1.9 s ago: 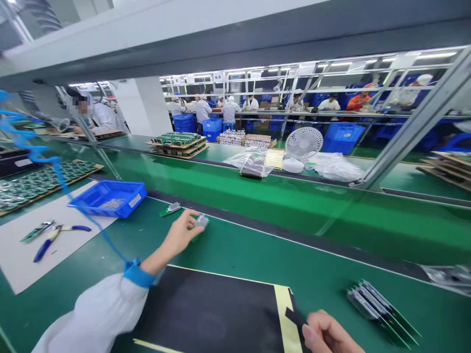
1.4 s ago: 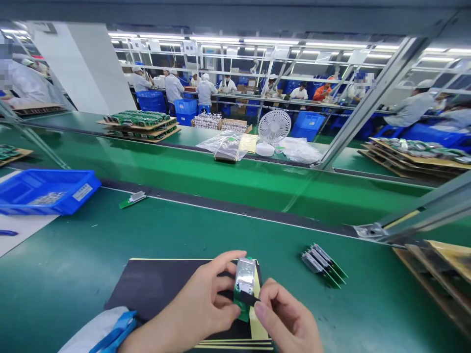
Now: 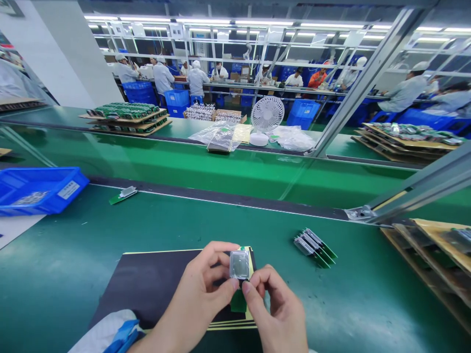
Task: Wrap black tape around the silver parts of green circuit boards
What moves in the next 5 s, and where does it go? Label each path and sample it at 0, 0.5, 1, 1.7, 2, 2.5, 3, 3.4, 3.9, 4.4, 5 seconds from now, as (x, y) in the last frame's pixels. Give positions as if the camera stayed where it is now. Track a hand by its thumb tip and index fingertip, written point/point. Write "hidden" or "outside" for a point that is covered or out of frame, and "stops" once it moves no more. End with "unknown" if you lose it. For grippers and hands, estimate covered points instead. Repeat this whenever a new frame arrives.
green circuit board with silver module: (239, 275) (237, 270) (241, 275) (237, 280) (242, 279) (245, 274) (246, 274) (250, 275) (245, 276) (246, 276) (304, 252)
black tape strip: (241, 281) (239, 276) (241, 281) (237, 285) (242, 285) (245, 279) (248, 279) (251, 282) (246, 283) (247, 282) hidden
left hand: (245, 281)/(242, 253) (245, 269)/(237, 246) (247, 273)/(244, 253) (235, 284)/(242, 255) (238, 285)/(245, 255) (246, 283)/(244, 246) (249, 276)/(244, 250) (250, 283)/(246, 253) (250, 276)/(244, 254) (248, 278)/(243, 256) (209, 284)/(223, 266)
right hand: (250, 277)/(250, 295) (252, 273)/(258, 266) (247, 275)/(251, 277) (240, 278)/(243, 282) (244, 278)/(249, 282) (250, 272)/(248, 272) (250, 275)/(251, 275) (247, 276)/(254, 279) (251, 275)/(251, 279) (254, 270)/(252, 275) (302, 249)/(304, 253)

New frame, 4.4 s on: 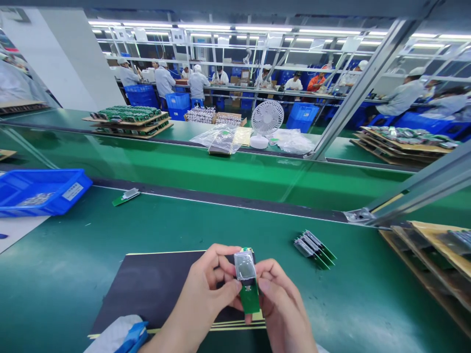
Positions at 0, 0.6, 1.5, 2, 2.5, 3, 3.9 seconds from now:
green circuit board with silver module: (247, 277) (304, 254) stops
stack of black tape sheets with yellow backing: (181, 289) (181, 289) (188, 292) (223, 302) (224, 292) stops
left hand: (249, 278)/(244, 257) (211, 285)/(225, 268) (215, 294)/(222, 259) (204, 308)/(219, 273) (244, 272)/(248, 243) stops
right hand: (256, 270)/(253, 276) (303, 251)/(304, 254) (259, 312)/(258, 293) (260, 248)/(252, 237) (264, 248)/(256, 236) (263, 250)/(254, 235) (263, 250)/(254, 231)

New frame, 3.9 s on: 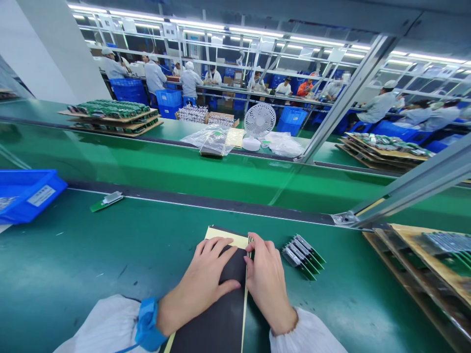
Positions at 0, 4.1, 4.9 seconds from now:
green circuit board with silver module: (108, 201) (223, 277) (224, 277)
left hand: (236, 280)/(240, 249) (219, 301)/(228, 249) (224, 303)/(229, 252)
right hand: (255, 255)/(246, 236) (232, 285)/(235, 299) (234, 279)/(236, 295)

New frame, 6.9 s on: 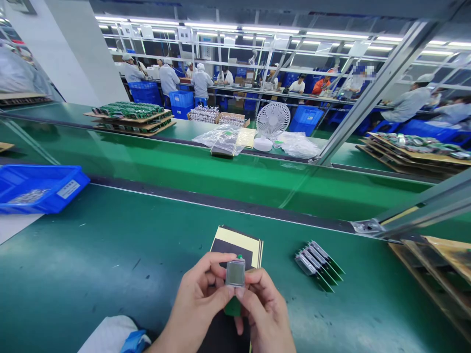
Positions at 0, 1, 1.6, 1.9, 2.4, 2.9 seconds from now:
left hand: (237, 280)/(236, 258) (236, 286)/(239, 258) (241, 284)/(239, 254) (237, 280)/(234, 249) stops
right hand: (238, 281)/(242, 288) (239, 282)/(239, 285) (244, 275)/(241, 280) (236, 281)/(239, 276) (239, 281)/(241, 279) (240, 280)/(244, 279)

